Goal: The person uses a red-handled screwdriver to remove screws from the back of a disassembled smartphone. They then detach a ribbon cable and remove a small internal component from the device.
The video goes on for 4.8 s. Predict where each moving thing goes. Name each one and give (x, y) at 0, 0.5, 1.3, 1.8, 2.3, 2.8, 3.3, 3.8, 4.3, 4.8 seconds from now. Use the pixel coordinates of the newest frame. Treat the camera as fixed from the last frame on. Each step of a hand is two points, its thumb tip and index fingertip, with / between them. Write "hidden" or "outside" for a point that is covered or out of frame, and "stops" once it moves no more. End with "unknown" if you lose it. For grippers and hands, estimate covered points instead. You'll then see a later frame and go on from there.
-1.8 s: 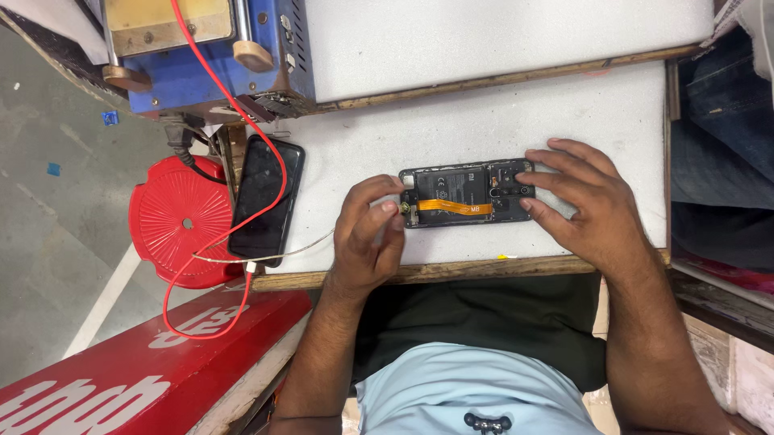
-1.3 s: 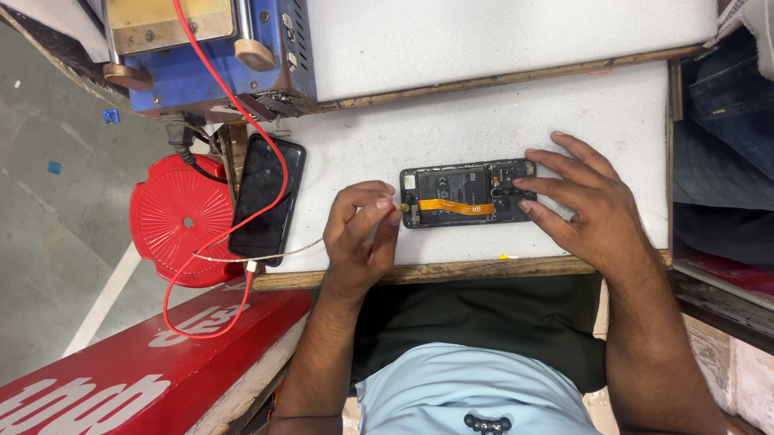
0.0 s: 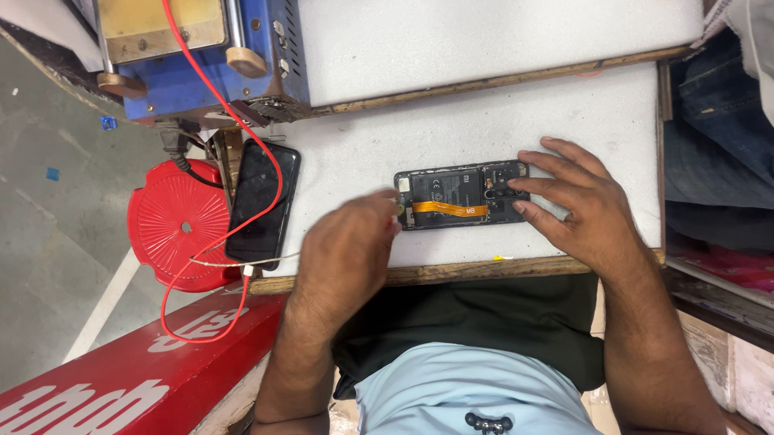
red-handled screwdriver: (394, 213) (380, 213) (379, 217) (380, 236) (383, 237) (364, 212) (370, 213) (382, 214) (403, 205) (405, 198)
left hand: (394, 229)/(386, 210) (399, 221)/(376, 195) (399, 220)/(371, 203) (406, 233)/(362, 220) (401, 234)/(361, 225) (387, 208)/(349, 193) (390, 209)/(361, 198) (398, 215)/(377, 199) (417, 215)/(392, 210) (418, 208)/(402, 176)
right hand: (516, 210)/(515, 188) (513, 210)/(513, 187) (512, 209)/(511, 182) (513, 212)/(510, 186) (477, 243)/(484, 231) (478, 245)/(483, 232) (476, 247)/(485, 232) (478, 246)/(486, 234) (480, 244)/(482, 232) (478, 255)/(477, 238)

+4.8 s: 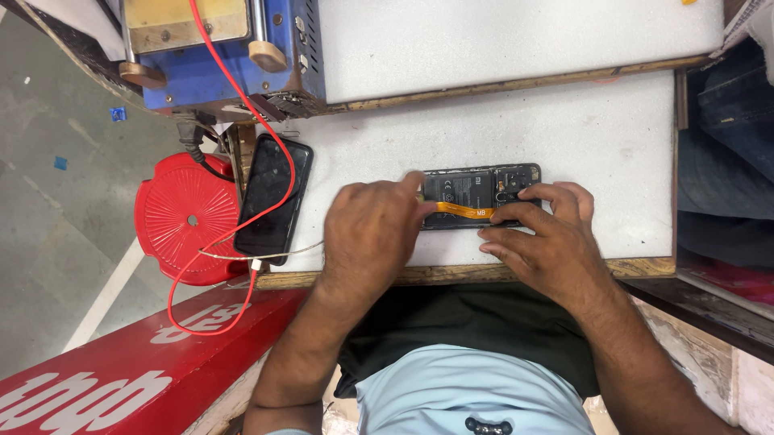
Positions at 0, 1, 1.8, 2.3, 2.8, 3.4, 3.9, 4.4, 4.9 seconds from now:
red-handled screwdriver: (418, 197) (409, 203) (365, 218) (372, 209) (377, 204) (390, 192) (394, 194) (393, 194) (390, 226)
left hand: (430, 208)/(417, 175) (420, 212)/(414, 179) (384, 210)/(359, 203) (392, 202)/(359, 190) (399, 199)/(373, 183) (414, 198)/(389, 171) (417, 198)/(397, 171) (413, 200)/(397, 175) (422, 222)/(384, 208)
right hand: (485, 257)/(485, 240) (498, 236)/(490, 227) (484, 248)/(485, 235) stops

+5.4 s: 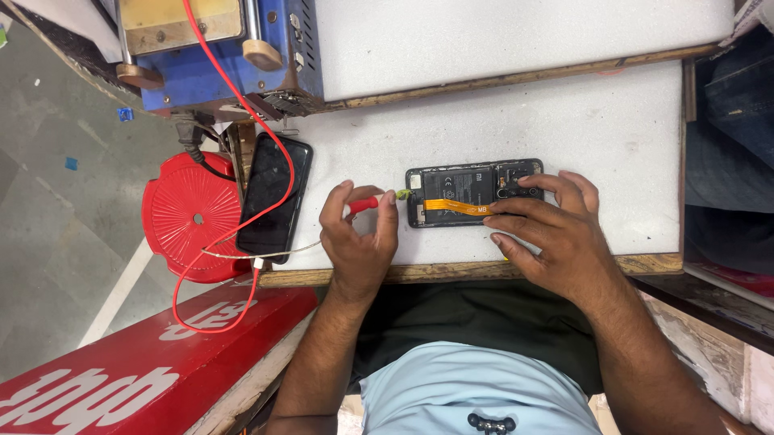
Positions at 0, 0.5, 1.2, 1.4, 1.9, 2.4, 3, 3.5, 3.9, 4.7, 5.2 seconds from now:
red-handled screwdriver: (368, 203) (382, 202) (411, 230) (362, 225) (369, 232) (397, 234) (404, 231) (393, 229) (394, 231) (397, 235) (403, 234)
left hand: (390, 195)/(352, 186) (402, 197)/(383, 184) (434, 230)/(401, 213) (389, 214)/(347, 205) (395, 221)/(357, 213) (415, 237)/(397, 226) (401, 245)/(396, 226) (409, 237)/(393, 216) (401, 244)/(406, 222) (410, 244)/(402, 219) (409, 239)/(398, 225)
right hand: (492, 241)/(490, 226) (493, 240)/(490, 227) (498, 235)/(493, 223) (504, 231)/(493, 223) (506, 231)/(495, 224) (507, 228)/(494, 222) (506, 229)/(493, 223) (505, 230)/(494, 223) stops

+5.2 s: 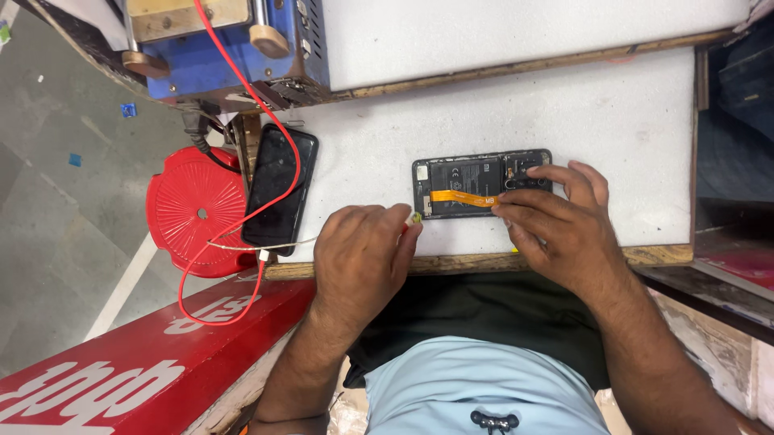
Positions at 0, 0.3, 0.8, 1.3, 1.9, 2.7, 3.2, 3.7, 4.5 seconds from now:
red-handled screwdriver: (408, 222) (429, 250) (386, 232) (386, 233) (430, 215) (417, 218) hidden hidden (411, 216)
left hand: (414, 228)/(402, 213) (449, 253)/(425, 235) (405, 224)/(377, 212) (404, 222)/(378, 213) (424, 229)/(430, 218) (432, 223)/(418, 208) (422, 230)/(422, 218) (418, 230)/(428, 216) (431, 221)/(416, 198)
right hand: (508, 224)/(501, 213) (493, 246)/(494, 218) (495, 242)/(498, 228) (518, 217)/(512, 208) (522, 204)/(518, 192) (536, 197)/(531, 186) (521, 203)/(516, 191) stops

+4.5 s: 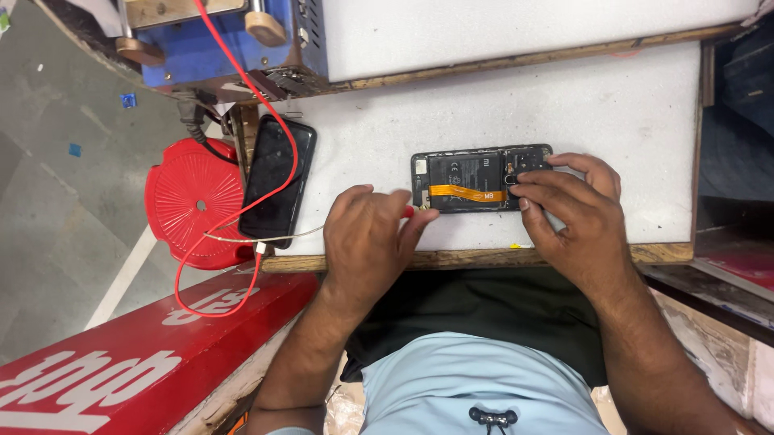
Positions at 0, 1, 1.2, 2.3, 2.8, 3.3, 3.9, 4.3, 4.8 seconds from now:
red-handled screwdriver: (409, 211) (442, 229) (380, 202) (372, 186) (383, 173) (374, 160) (388, 156) (399, 149) (388, 174)
left hand: (429, 217)/(413, 193) (466, 231)/(435, 215) (407, 198)/(368, 184) (394, 180)/(362, 164) (419, 168)/(378, 141) (402, 152)/(362, 133) (418, 154)/(392, 126) (418, 150)/(399, 115) (422, 196)/(407, 187)
right hand: (520, 202)/(516, 189) (496, 240)/(499, 225) (498, 238)/(498, 225) (526, 195)/(521, 176) stops

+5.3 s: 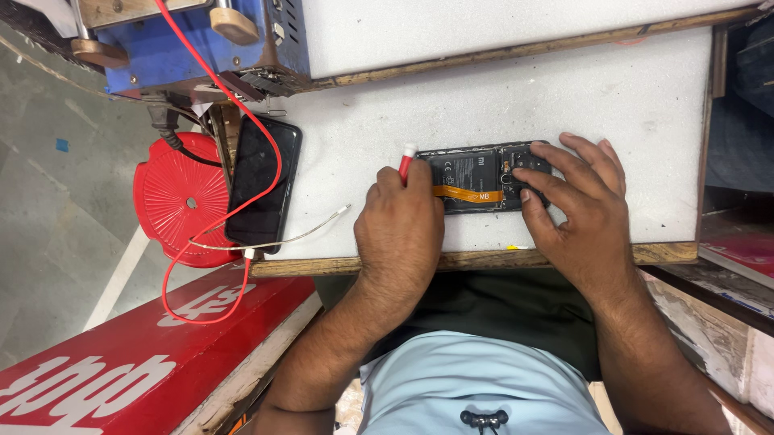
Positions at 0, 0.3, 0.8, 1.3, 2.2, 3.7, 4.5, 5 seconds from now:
red-handled screwdriver: (406, 164) (410, 165) (412, 194) (371, 205) (425, 213) (363, 150) (366, 156) hidden
small black plastic phone component: (425, 209) (431, 214) (441, 223) (435, 233) stops
left hand: (421, 192)/(413, 179) (414, 188)/(413, 180) (423, 225)/(429, 218) (403, 220)/(402, 198) (454, 236)/(451, 210) (383, 149)/(347, 123) (389, 155)/(355, 135) (400, 168)/(399, 152)
right hand: (523, 196)/(518, 177) (525, 194)/(519, 177) (527, 194)/(518, 178) (533, 195)/(521, 180) (529, 215)/(519, 146) (518, 211)/(532, 158) stops

